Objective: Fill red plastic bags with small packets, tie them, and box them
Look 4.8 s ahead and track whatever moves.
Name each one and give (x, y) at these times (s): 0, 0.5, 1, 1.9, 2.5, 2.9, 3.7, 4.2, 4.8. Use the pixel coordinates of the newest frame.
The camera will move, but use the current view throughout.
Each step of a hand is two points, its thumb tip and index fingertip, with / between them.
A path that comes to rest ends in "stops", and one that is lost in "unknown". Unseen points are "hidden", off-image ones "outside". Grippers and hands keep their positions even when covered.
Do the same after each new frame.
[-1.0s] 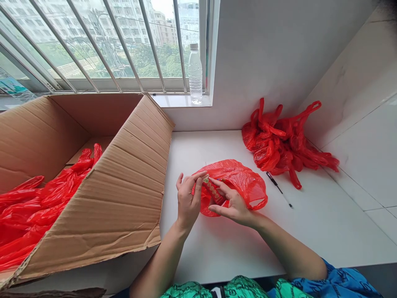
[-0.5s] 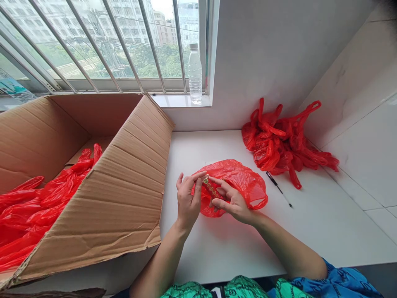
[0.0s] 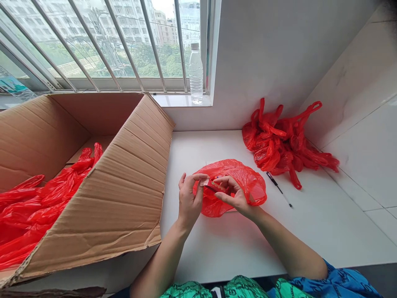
red plastic bag: (233, 186) (228, 188) (235, 185) (241, 183) (235, 188) (234, 195) (226, 190) (226, 198) (221, 198)
red and gold snack packet: (212, 186) (227, 179) (236, 178) hidden hidden hidden hidden hidden hidden
left hand: (202, 181)/(207, 179) (194, 179)/(196, 173) (212, 206)/(217, 199) (229, 140)/(225, 141) (221, 156)/(221, 153) (230, 170)/(231, 168) (194, 168)/(192, 160) (226, 186)/(227, 173) (224, 189)/(224, 180)
right hand: (217, 195)/(215, 184) (235, 186)/(232, 175) (270, 187)/(278, 171) (256, 142)/(244, 130) (235, 166)/(229, 157) (238, 176)/(246, 175) (271, 192)/(269, 195) (223, 197)/(227, 169) (222, 197)/(221, 177)

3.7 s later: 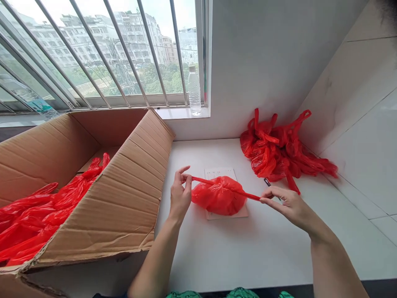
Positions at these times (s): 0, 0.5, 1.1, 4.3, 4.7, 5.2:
red plastic bag: (220, 196) (222, 204) (218, 204) (113, 148) stops
red plastic bag: hidden hidden hidden (262, 157) (226, 152) (216, 189)
left hand: (191, 175)/(189, 168) (222, 193)/(224, 180) (221, 196)/(222, 187) unknown
right hand: (264, 198)/(263, 202) (221, 204)/(223, 176) (220, 205)/(219, 184) (255, 138)/(258, 133) (247, 144)/(243, 143) (223, 185)/(228, 183)

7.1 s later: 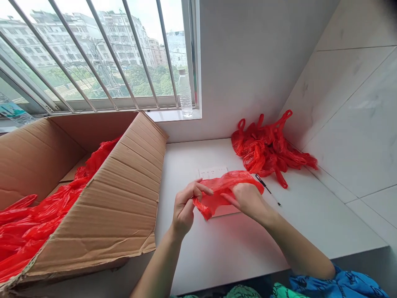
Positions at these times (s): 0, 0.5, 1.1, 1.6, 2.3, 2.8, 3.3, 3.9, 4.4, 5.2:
dark red patterned packet: hidden hidden (215, 190) (214, 190) (214, 184) (211, 184) (213, 181) (217, 186) (220, 188) (226, 191)
left hand: (195, 199)/(198, 207) (221, 194)/(219, 206) (212, 203)/(211, 189) (208, 199)/(211, 188) (212, 189)/(211, 183) (206, 183)/(208, 186) (208, 184)/(207, 177) (212, 191)/(215, 185) (217, 198)/(218, 198) (222, 204)/(221, 202)
right hand: (223, 194)/(235, 201) (223, 197)/(229, 196) (222, 193)/(218, 185) (225, 177)/(224, 181) (225, 181)/(228, 188) (219, 188)/(221, 189) (227, 181)/(215, 173) (231, 181)/(227, 185) (236, 175)/(234, 181) (234, 180)/(232, 185)

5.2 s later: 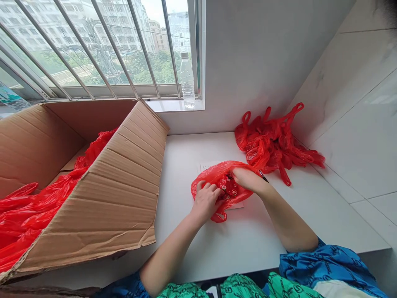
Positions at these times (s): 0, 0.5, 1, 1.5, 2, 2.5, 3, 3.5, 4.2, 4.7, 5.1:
dark red patterned packet: (228, 187) (223, 192) (223, 192) (223, 192) (223, 192) (223, 192) (223, 192) (223, 192) (223, 192) (222, 178) hidden
left hand: (223, 198)/(222, 197) (216, 192)/(220, 188) (213, 186)/(212, 183) (213, 185)/(211, 183) (216, 182)/(212, 173) (216, 182)/(214, 175) (216, 186)/(216, 178) (218, 193)/(215, 177) (229, 245)/(230, 211) (197, 186)/(205, 184) (208, 157)/(213, 163)
right hand: (236, 176)/(234, 180) (231, 175)/(233, 182) (224, 186)/(221, 186) (224, 182)/(220, 180) (224, 182)/(219, 176) (224, 177)/(222, 181) (223, 181)/(224, 186) (240, 177)/(239, 183) (255, 173)/(251, 172) (251, 172)/(251, 173) (233, 144)/(225, 143)

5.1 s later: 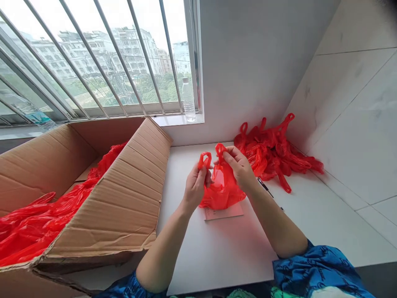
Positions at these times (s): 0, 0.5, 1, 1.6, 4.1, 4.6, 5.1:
red plastic bag: (221, 186) (220, 196) (221, 195) (219, 192) (98, 158) stops
left hand: (204, 165)/(210, 170) (214, 175)/(215, 181) (207, 175)/(209, 169) (200, 178)/(202, 178) (81, 156)/(71, 149) unknown
right hand: (226, 152)/(220, 152) (209, 175)/(201, 162) (218, 181)/(216, 183) (242, 188)/(248, 190) (185, 253)/(177, 240) (213, 211)/(214, 222) (234, 147)/(236, 144)

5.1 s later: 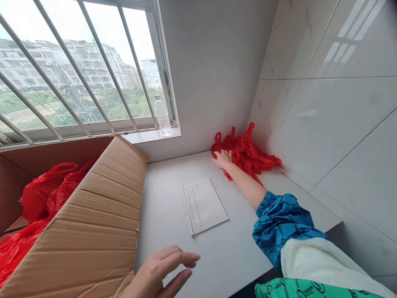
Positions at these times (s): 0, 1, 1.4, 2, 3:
red plastic bag: (219, 152) (200, 215) (200, 213) (200, 213) (202, 215)
right hand: (213, 159)/(215, 155) (210, 202)/(209, 201) (211, 197)/(212, 200) (204, 205)/(199, 194) (201, 214)/(197, 199)

